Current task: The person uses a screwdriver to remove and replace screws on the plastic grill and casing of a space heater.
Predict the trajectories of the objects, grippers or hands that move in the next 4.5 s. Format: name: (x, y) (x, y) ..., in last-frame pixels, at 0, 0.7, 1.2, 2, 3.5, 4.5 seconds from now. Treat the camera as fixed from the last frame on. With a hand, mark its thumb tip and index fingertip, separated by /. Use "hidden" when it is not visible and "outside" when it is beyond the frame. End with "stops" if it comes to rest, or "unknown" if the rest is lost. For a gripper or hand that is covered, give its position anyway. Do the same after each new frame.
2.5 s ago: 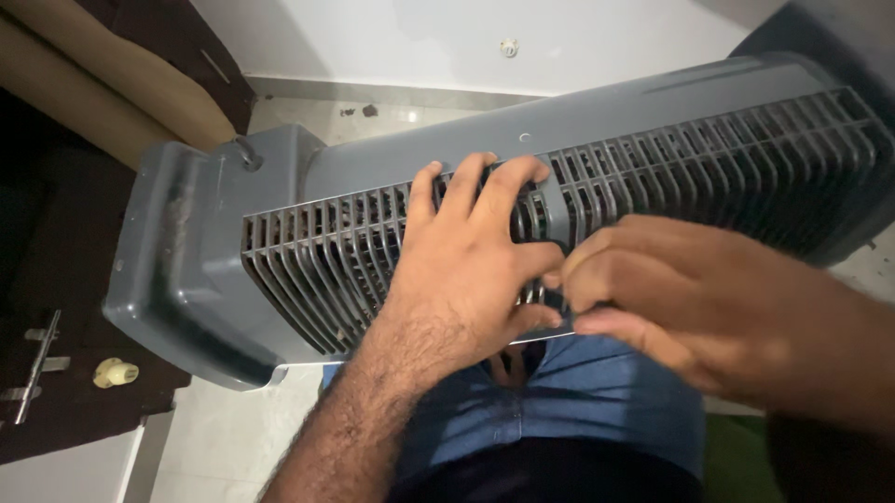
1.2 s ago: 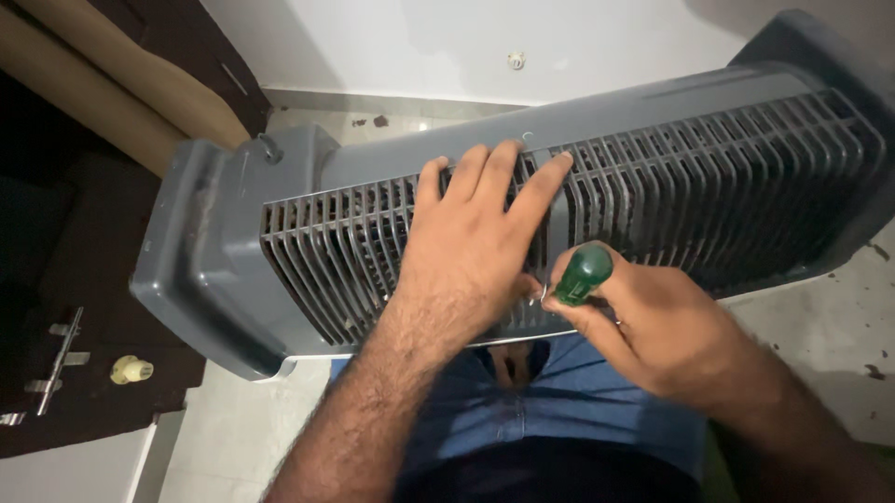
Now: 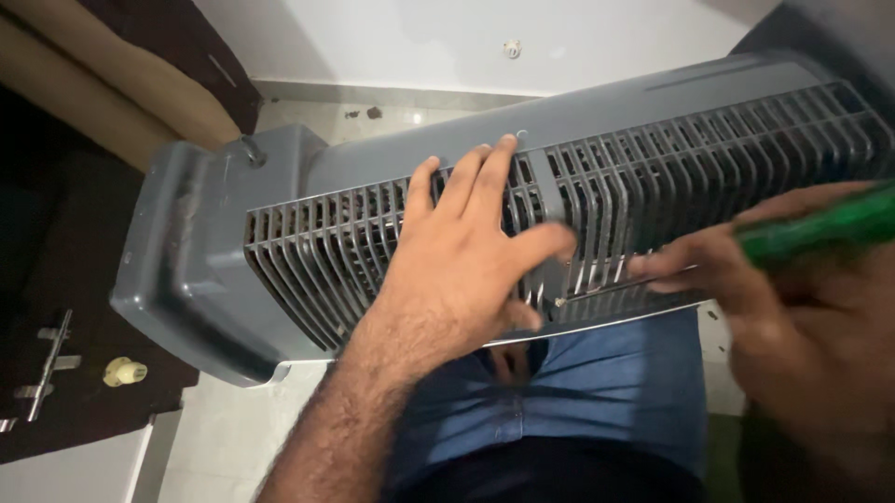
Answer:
green-handled screwdriver: (741, 247) (809, 222) (818, 219) (849, 312) (603, 210) (700, 195)
small metal screw: (559, 302) (566, 282) (562, 269) (563, 222) (552, 212) hidden
left hand: (542, 320)/(563, 240) (566, 302)/(556, 280) (560, 287)/(553, 268) (554, 233)/(546, 220) (545, 218)/(544, 200) (531, 204)/(525, 179)
right hand: (703, 261)/(700, 246) (815, 212)/(756, 246) (832, 214)/(797, 218) outside (570, 225)/(557, 211) (672, 210)/(630, 217)

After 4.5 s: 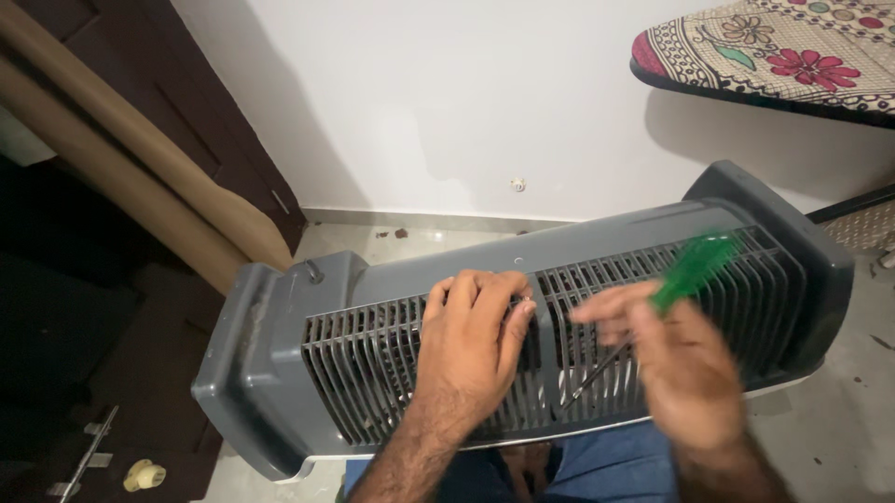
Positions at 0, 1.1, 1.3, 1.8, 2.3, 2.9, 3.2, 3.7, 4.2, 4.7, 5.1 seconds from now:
green-handled screwdriver: (660, 300) (685, 322) (689, 320) (698, 315) (712, 319) (721, 327) (739, 323) (727, 319) (718, 319) (722, 299) (718, 280)
small metal screw: hidden (515, 304) (516, 304) (519, 309) (526, 311) (535, 316) (533, 309) stops
left hand: (527, 307)/(521, 286) (516, 313)/(504, 292) (517, 314)/(503, 296) (518, 316)/(507, 297) (525, 320)/(514, 302) (530, 324)/(523, 301) stops
right hand: (639, 312)/(608, 316) (661, 323)/(651, 301) (672, 321)/(662, 300) (676, 309)/(660, 296) (703, 320)/(688, 306) (685, 320)/(702, 277) (705, 309)/(714, 287) (696, 304)/(715, 285) (682, 308)/(699, 292) (662, 280)/(752, 222) (657, 277)/(753, 236)

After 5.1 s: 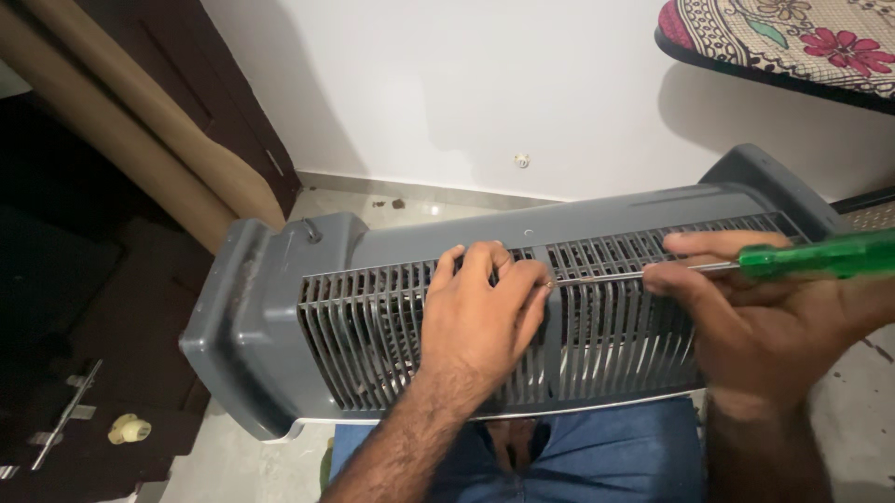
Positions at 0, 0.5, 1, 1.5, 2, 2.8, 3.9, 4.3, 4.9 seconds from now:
green-handled screwdriver: (747, 261) (744, 257) (754, 251) (743, 262) (769, 270) (687, 384) (607, 360) (579, 343) (564, 338)
gray plastic space heater: (531, 300) (531, 299) (531, 298) (528, 296) (527, 294) (512, 301) stops
small metal screw: (547, 282) (545, 279) (547, 276) (541, 273) (546, 272) (546, 392) (526, 391) hidden hidden
left hand: (543, 294)/(539, 277) (540, 289)/(536, 274) (539, 291)/(534, 270) (538, 287)/(531, 266) (534, 287)/(528, 255) (526, 273)/(522, 237) stops
right hand: (680, 257)/(792, 215) (797, 253)/(782, 228) (779, 237)/outside (773, 265)/outside (814, 270)/(827, 248) (690, 375)/(691, 341) (588, 356)/(627, 315) (561, 341)/(586, 294) (548, 339)/(569, 291)

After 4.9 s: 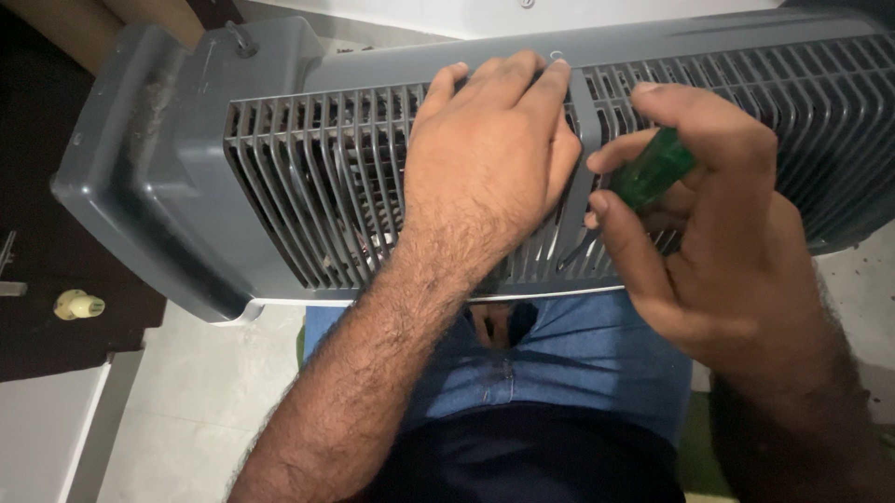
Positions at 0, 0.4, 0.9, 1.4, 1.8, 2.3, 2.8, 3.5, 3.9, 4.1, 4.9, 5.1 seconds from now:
green-handled screwdriver: (629, 191) (628, 189) (629, 192) (626, 185) (629, 176) (631, 183) (610, 198) (604, 203) (615, 181) (607, 184) (598, 166) (599, 165)
left hand: (562, 118)/(552, 64) (564, 120)/(553, 63) (561, 123)/(551, 64) (555, 121)/(548, 56) (553, 119)/(548, 56) (553, 118)/(544, 57) (551, 120)/(545, 60) (552, 126)/(546, 59) (594, 157)/(573, 74) (625, 224)/(583, 107) (614, 196)/(565, 157) (613, 191)/(575, 138)
right hand: (595, 199)/(664, 105) (600, 195)/(661, 106) (597, 201)/(647, 118) (590, 191)/(642, 99) (581, 198)/(649, 97) (589, 206)/(637, 112) (591, 142)/(623, 95) (596, 204)/(586, 120) (604, 103)/(654, 125) (576, 112)/(659, 129) (569, 121)/(639, 103) (589, 134)/(614, 100)

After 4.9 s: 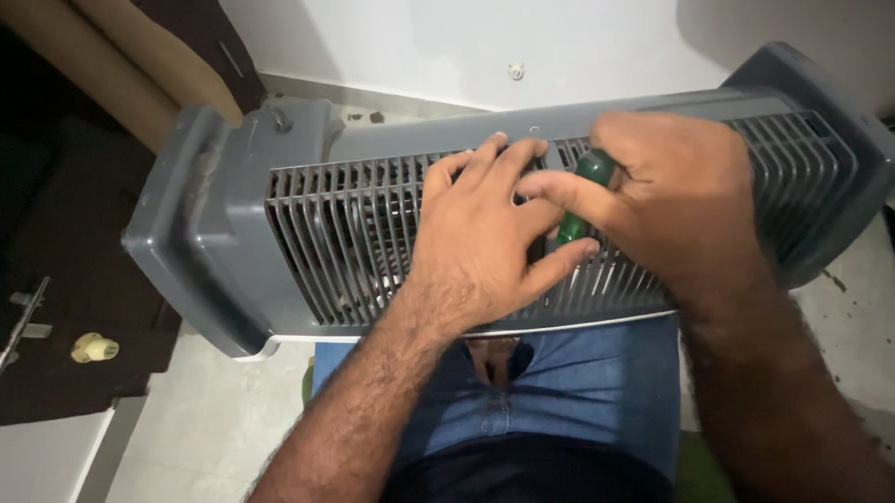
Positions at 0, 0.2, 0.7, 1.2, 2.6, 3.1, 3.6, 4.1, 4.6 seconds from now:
green-handled screwdriver: (573, 226) (570, 228) (583, 224) (568, 232) (577, 241) (582, 243) (568, 244) (573, 243) (669, 208)
left hand: (587, 251)/(547, 218) (586, 247)/(555, 202) (588, 247)/(554, 225) (591, 256)/(537, 233) (590, 269)/(540, 239) (589, 272)/(542, 243) (586, 263)/(534, 243) (580, 274)/(542, 240) (549, 278)/(534, 246)
right hand: (548, 189)/(605, 177) (560, 204)/(581, 177) (575, 190)/(577, 155) (579, 191)/(570, 154) (563, 224)/(598, 200) (559, 216)/(591, 195) (563, 216)/(584, 196) (569, 221)/(579, 208) (705, 147)/(716, 156)

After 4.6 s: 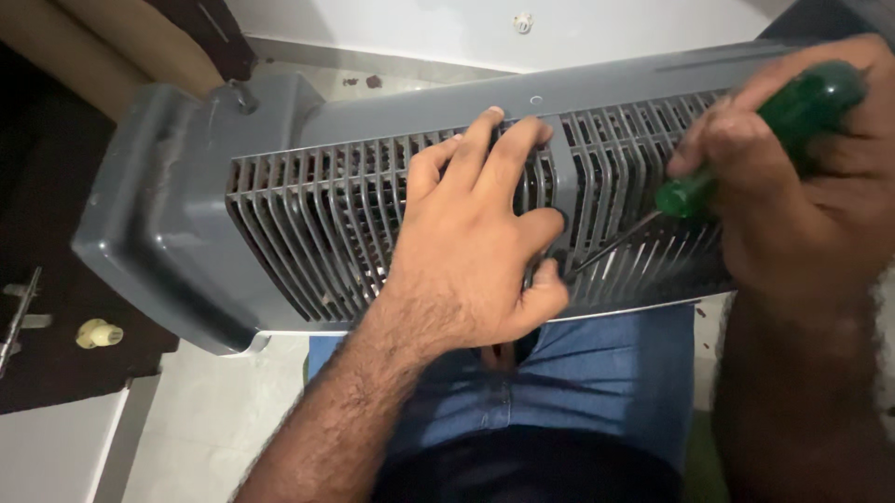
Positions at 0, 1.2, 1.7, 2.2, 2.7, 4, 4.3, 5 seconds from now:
green-handled screwdriver: (688, 194) hidden (675, 166) (680, 208) (695, 242) (630, 155) (618, 158) (610, 149)
gray plastic space heater: (520, 196) (540, 172) (537, 141) (536, 158) (534, 182) (532, 123) (537, 131) (545, 138)
left hand: (549, 273)/(533, 236) (552, 286)/(535, 278) (511, 347)/(548, 311) (523, 339)/(550, 313) (533, 348)/(539, 325) (533, 276)/(536, 261) (533, 279)/(540, 258) (532, 277)/(540, 251)
right hand: (734, 120)/(748, 130) (748, 137)/(743, 107) (622, 167)/(637, 108) (633, 209)/(641, 141) (644, 240)/(646, 164) (594, 173)/(605, 122) (594, 167)/(604, 120) (591, 154)/(606, 107)

